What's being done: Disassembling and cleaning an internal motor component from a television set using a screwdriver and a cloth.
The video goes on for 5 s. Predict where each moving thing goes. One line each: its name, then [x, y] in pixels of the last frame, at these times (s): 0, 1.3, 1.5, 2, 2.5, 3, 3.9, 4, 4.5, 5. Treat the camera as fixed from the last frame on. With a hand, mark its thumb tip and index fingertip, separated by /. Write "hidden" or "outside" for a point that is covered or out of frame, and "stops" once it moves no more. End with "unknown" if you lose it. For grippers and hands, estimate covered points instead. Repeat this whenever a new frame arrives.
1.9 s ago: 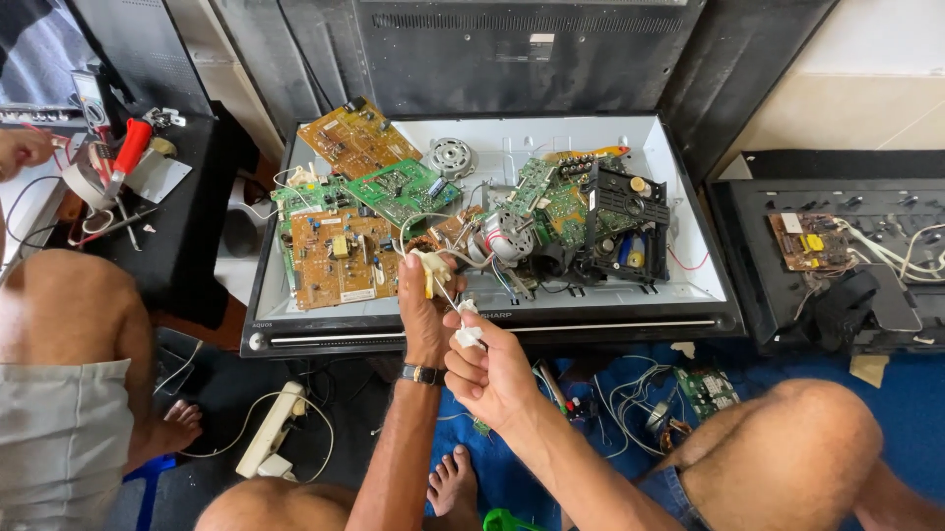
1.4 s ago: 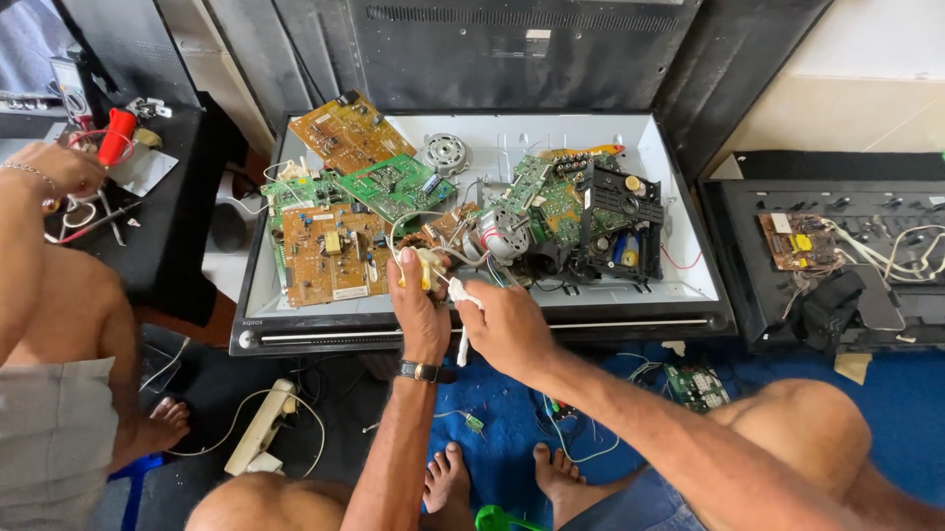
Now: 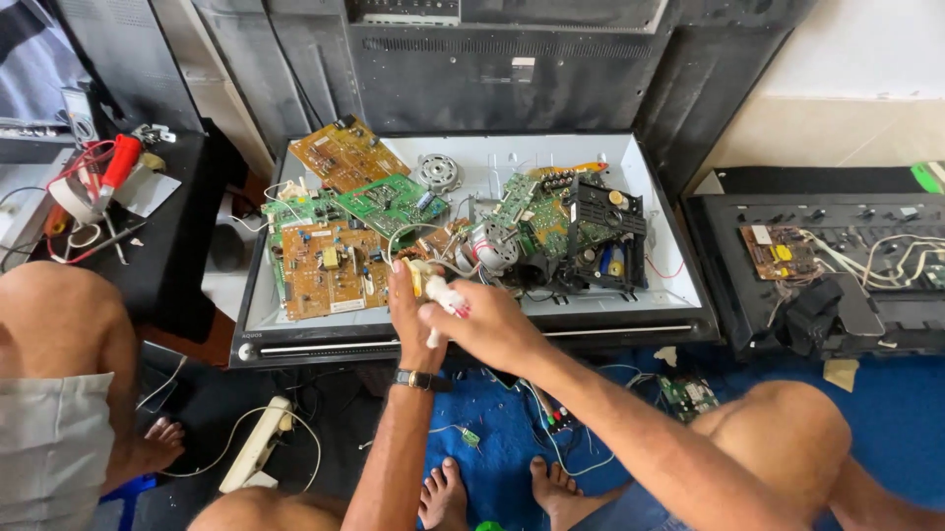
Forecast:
cream plastic motor component with wires: [421, 276] [419, 276] [424, 280] [417, 273] [428, 284] [416, 292] stops
red-handled screwdriver: [458, 307] [449, 303] [449, 298] [453, 309] [457, 320] [458, 344] [448, 346] [447, 346] [448, 333] [457, 320]
small white cloth: [443, 302] [455, 303] [451, 307] [427, 313] [471, 319] [469, 348] [454, 356] [455, 356] [461, 340] [464, 322]
left hand: [398, 262]/[406, 261] [391, 267]/[416, 266] [392, 271]/[416, 267] [388, 268]/[429, 260] [402, 276]/[432, 262] [390, 277]/[410, 272] [394, 283]/[409, 276] [394, 283]/[408, 275] [391, 279]/[408, 279] [395, 274]/[410, 277]
right hand: [430, 316]/[446, 315] [455, 298]/[461, 309] [455, 309]/[450, 324] [459, 311]/[446, 294] [461, 334]/[454, 314] [465, 343]/[449, 353] [460, 347]/[447, 365] [462, 345]/[448, 364] [455, 336]/[441, 348] [468, 314]/[454, 325]

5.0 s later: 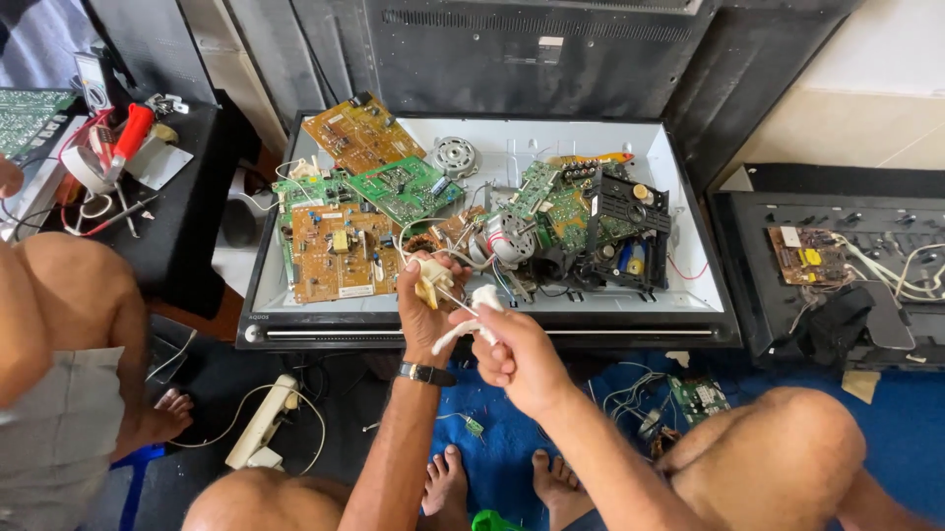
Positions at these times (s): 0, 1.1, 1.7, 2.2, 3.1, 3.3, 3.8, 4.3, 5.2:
red-handled screwdriver: [471, 311] hidden [480, 314] [490, 313] [519, 336] [513, 359] [479, 344] [472, 334] [484, 335]
small white cloth: [478, 313] [556, 310] [545, 281] stops
left hand: [409, 259]/[425, 263] [403, 257]/[426, 257] [401, 256]/[427, 257] [394, 259]/[423, 263] [401, 264]/[428, 260] [401, 266]/[424, 263] [405, 268]/[427, 265] [410, 269]/[428, 265] [426, 273]/[447, 268]
right hand: [483, 306]/[468, 316] [551, 319]/[560, 289] [503, 309]/[487, 294] [501, 318]/[495, 306] [521, 347]/[514, 341] [518, 365]/[492, 353] [495, 350]/[478, 363] [487, 338]/[472, 351] [499, 346]/[492, 355]

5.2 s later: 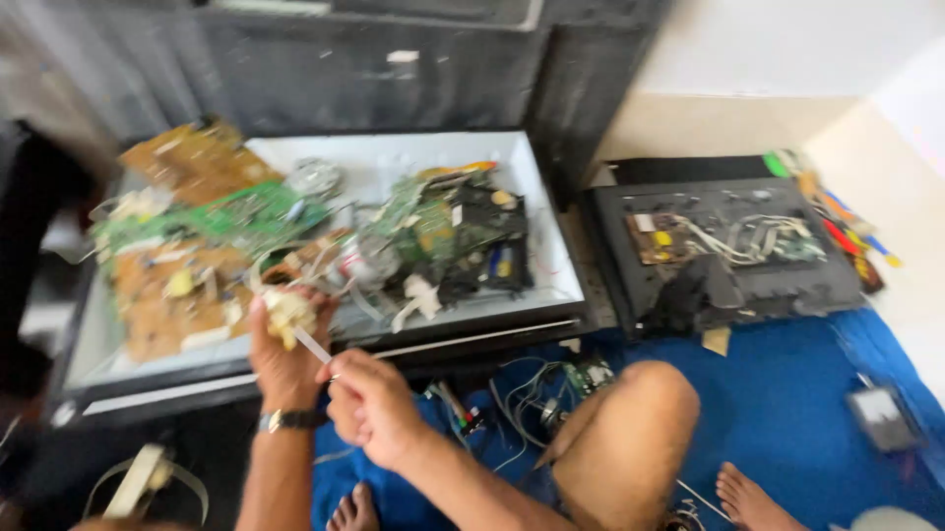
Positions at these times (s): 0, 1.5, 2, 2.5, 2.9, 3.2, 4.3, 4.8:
cream plastic motor component with wires: [288, 314] hidden hidden [240, 312] [277, 297] stops
red-handled screwdriver: [323, 357] hidden hidden hidden [299, 318] [305, 312] [309, 310] [324, 314]

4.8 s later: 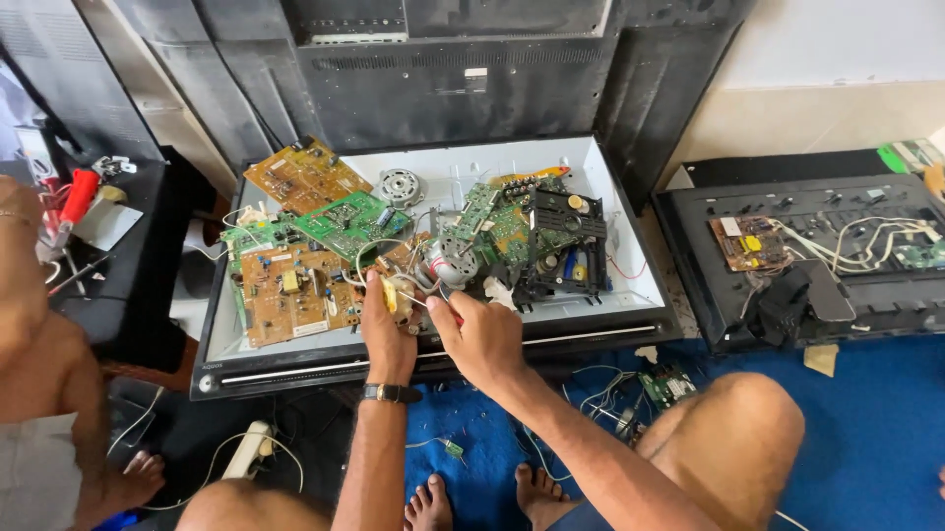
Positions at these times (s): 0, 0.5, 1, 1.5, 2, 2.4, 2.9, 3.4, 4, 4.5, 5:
red-handled screwdriver: [436, 310] [433, 315] [436, 318] [436, 319] [436, 315] [437, 315] [440, 311] [437, 305] [436, 309] [441, 317] [456, 318]
right hand: [432, 302]/[458, 327] [414, 316]/[452, 325] [420, 316]/[449, 321] [420, 322]/[447, 319] [422, 318]/[449, 322] [426, 317]/[445, 319] [424, 320]/[428, 311] [445, 309]/[440, 300] [440, 320]/[437, 300] [445, 318]/[440, 302] [453, 320]/[452, 301]

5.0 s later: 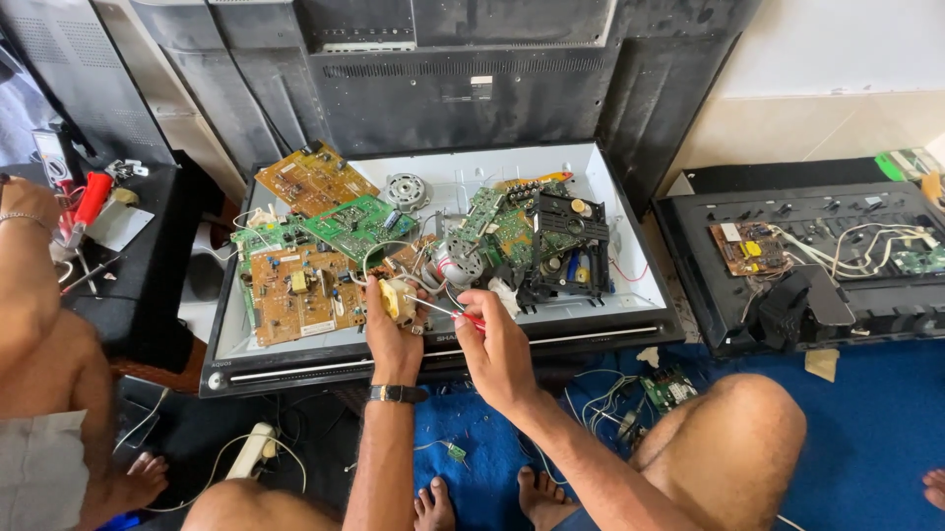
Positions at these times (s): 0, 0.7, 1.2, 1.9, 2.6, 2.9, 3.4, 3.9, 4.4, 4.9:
cream plastic motor component with wires: [397, 299] [395, 300] [395, 299] [381, 315] [374, 296] [391, 297] [377, 305] [383, 307] stops
red-handled screwdriver: [461, 317] [591, 292] [664, 315] [450, 332] [395, 294] [406, 293] [427, 333] [412, 334] stops
left hand: [363, 276]/[399, 280] [359, 273]/[398, 279] [360, 272]/[399, 279] [358, 299]/[375, 293] [335, 308]/[384, 276] [371, 280]/[397, 274] [345, 288]/[377, 274] [353, 290]/[383, 274] [355, 291]/[383, 275] [369, 292]/[385, 280]
right hand: [458, 319]/[457, 301] [596, 296]/[598, 279] [666, 316]/[670, 311] [418, 346]/[433, 324] [366, 326]/[387, 288] [382, 322]/[391, 280] [432, 337]/[429, 360] [411, 334]/[426, 368] [416, 335]/[431, 367] [421, 327]/[414, 354]

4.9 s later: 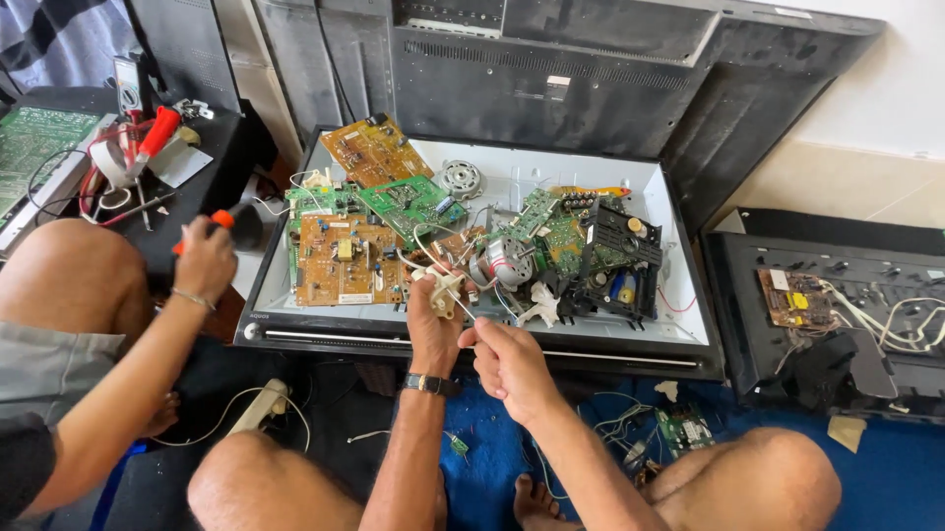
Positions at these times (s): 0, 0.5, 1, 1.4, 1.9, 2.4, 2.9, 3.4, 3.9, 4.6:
red-handled screwdriver: [474, 319] [481, 315] [478, 309] [485, 324] [480, 314] [486, 306] [481, 302] [508, 316] [491, 351] [477, 330]
left hand: [429, 273]/[445, 264] [439, 275]/[451, 269] [441, 273]/[454, 268] [439, 273]/[453, 270] [448, 275]/[456, 273] [450, 278]/[457, 272] [442, 270]/[453, 268] [439, 276]/[450, 275] [427, 271]/[440, 267] [420, 276]/[427, 268]
right hand: [480, 318]/[468, 343] [485, 323]/[501, 341] [493, 326]/[506, 330] [483, 310]/[468, 317] [486, 316]/[474, 334] [494, 314]/[503, 333] [479, 312]/[476, 317] [505, 305]/[482, 298] [499, 338]/[476, 343] [481, 338]/[475, 332]

